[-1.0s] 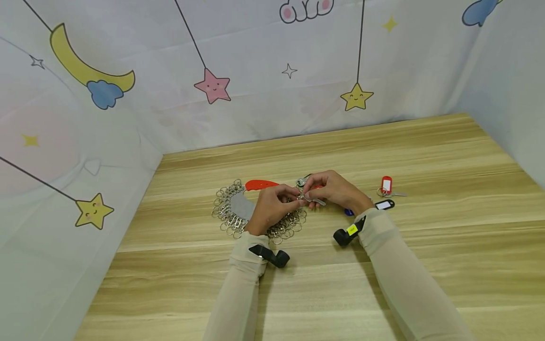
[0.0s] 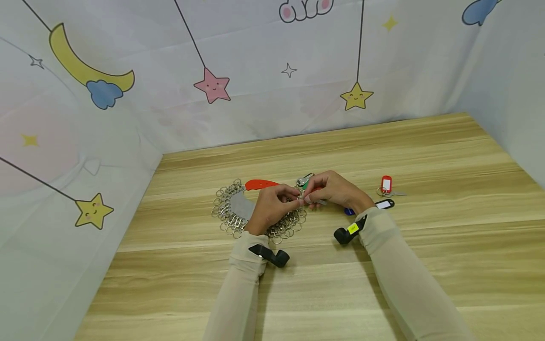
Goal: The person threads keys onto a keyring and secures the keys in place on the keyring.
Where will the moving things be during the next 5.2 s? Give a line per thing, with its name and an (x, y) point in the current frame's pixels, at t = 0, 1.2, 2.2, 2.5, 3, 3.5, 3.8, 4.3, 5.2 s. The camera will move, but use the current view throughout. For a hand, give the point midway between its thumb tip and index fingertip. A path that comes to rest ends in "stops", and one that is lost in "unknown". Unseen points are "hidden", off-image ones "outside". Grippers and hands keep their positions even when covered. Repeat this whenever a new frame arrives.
left hand: (296, 197) (297, 199) (297, 199) (297, 199) (294, 195) (298, 207) (300, 211) (299, 205) (301, 211)
right hand: (300, 197) (300, 193) (301, 196) (300, 196) (302, 194) (305, 188) (314, 179) (347, 157) (379, 186)

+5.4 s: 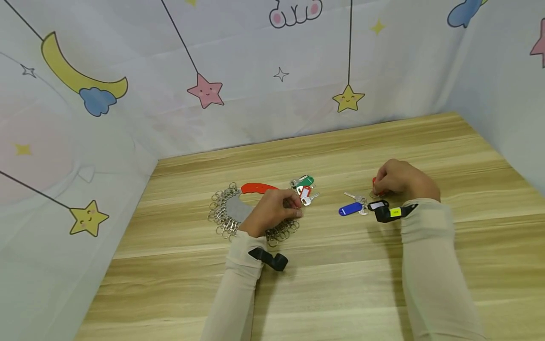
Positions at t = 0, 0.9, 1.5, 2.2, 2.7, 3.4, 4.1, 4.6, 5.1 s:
silver key with red tag: (376, 186) (389, 155) (350, 177) (328, 195) (312, 205) stops
left hand: (296, 211) (294, 203) (294, 206) (294, 205) (293, 204) (292, 204) (291, 201) stops
right hand: (369, 190) (382, 139) (336, 166) (309, 191) (298, 204) stops

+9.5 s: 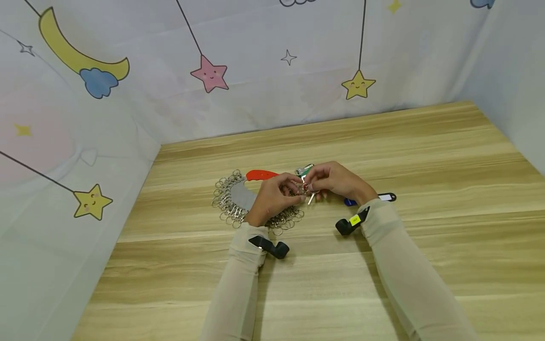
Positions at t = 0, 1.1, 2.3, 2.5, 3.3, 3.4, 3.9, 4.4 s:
right hand: (302, 185) (302, 187) (302, 187) (302, 187) (303, 189) (303, 189) (303, 194) (309, 194)

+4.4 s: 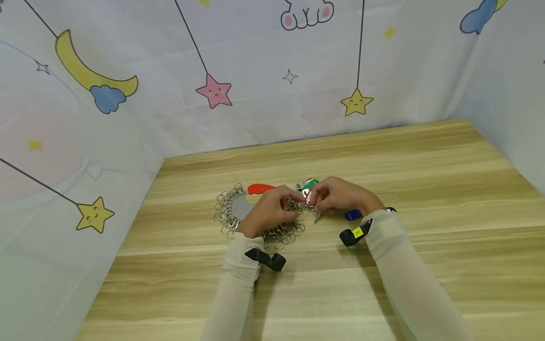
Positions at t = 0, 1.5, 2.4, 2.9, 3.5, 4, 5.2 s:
silver key with red tag: (318, 212) (327, 205) (327, 205) (327, 205) (327, 205) (327, 205) hidden
silver key with blue tag: (353, 215) (358, 211) (355, 178) (365, 161) (370, 164) (365, 165) (327, 216)
right hand: (309, 207) (368, 210) (352, 174) (363, 160) (364, 157) (359, 158) (309, 215)

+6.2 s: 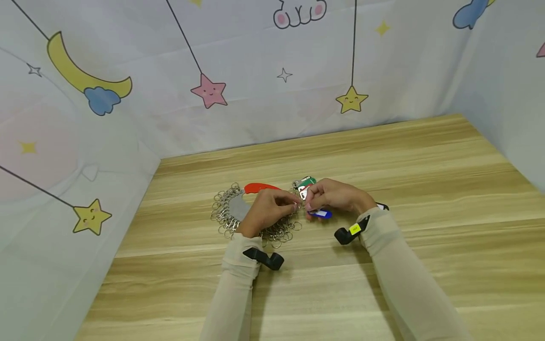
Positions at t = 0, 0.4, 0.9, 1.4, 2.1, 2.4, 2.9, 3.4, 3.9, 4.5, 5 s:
silver key with blue tag: (319, 213) (318, 212) (316, 210) (315, 209) (314, 208) (313, 209) (313, 209) (312, 209) (311, 209) (310, 205) (309, 198)
right hand: (303, 208) (301, 206) (300, 204) (300, 201) (299, 199) (300, 199) (300, 199) (299, 199) (299, 198) (295, 198) (296, 202)

